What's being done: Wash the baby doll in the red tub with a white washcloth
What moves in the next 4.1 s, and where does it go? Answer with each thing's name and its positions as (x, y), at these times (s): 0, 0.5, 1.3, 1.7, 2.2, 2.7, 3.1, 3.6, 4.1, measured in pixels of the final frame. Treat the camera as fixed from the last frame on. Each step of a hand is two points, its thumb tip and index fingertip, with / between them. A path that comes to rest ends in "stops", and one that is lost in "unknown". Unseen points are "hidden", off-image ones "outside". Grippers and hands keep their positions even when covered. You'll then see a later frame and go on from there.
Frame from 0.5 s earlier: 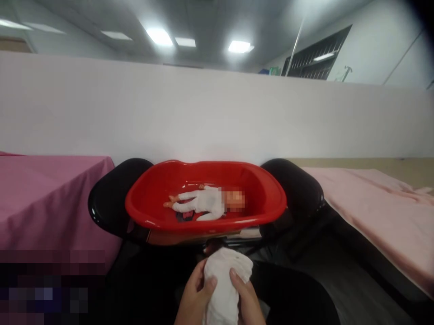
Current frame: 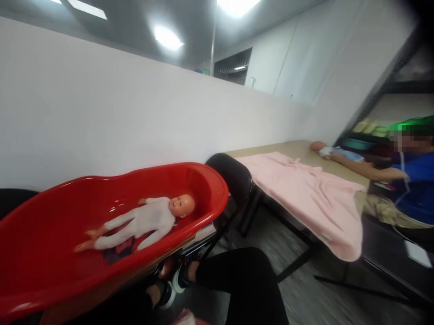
white washcloth: (177, 317) (180, 314) (183, 318) (184, 309) (182, 310) outside outside outside outside

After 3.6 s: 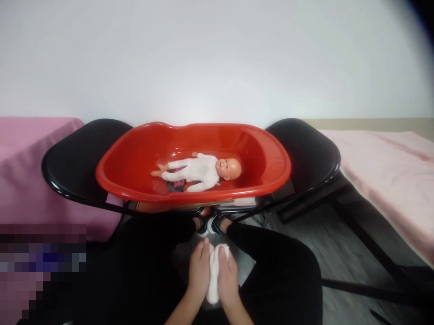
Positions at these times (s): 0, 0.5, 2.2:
white washcloth: (214, 271) (210, 265) (205, 178)
left hand: (208, 239)/(211, 251) (199, 236)/(203, 248) (207, 183)/(215, 178)
right hand: (223, 246)/(214, 251) (223, 242)/(216, 244) (209, 186)/(203, 186)

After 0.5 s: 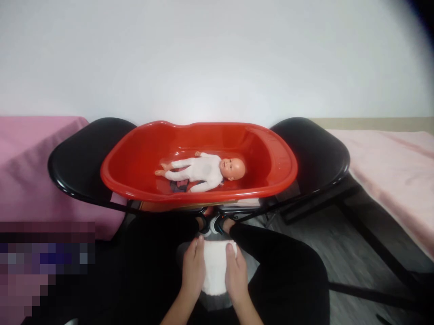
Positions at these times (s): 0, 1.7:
white washcloth: (215, 266) (209, 178)
left hand: (204, 237)/(207, 250) (211, 183)/(219, 178)
right hand: (228, 243)/(221, 245) (213, 186)/(206, 186)

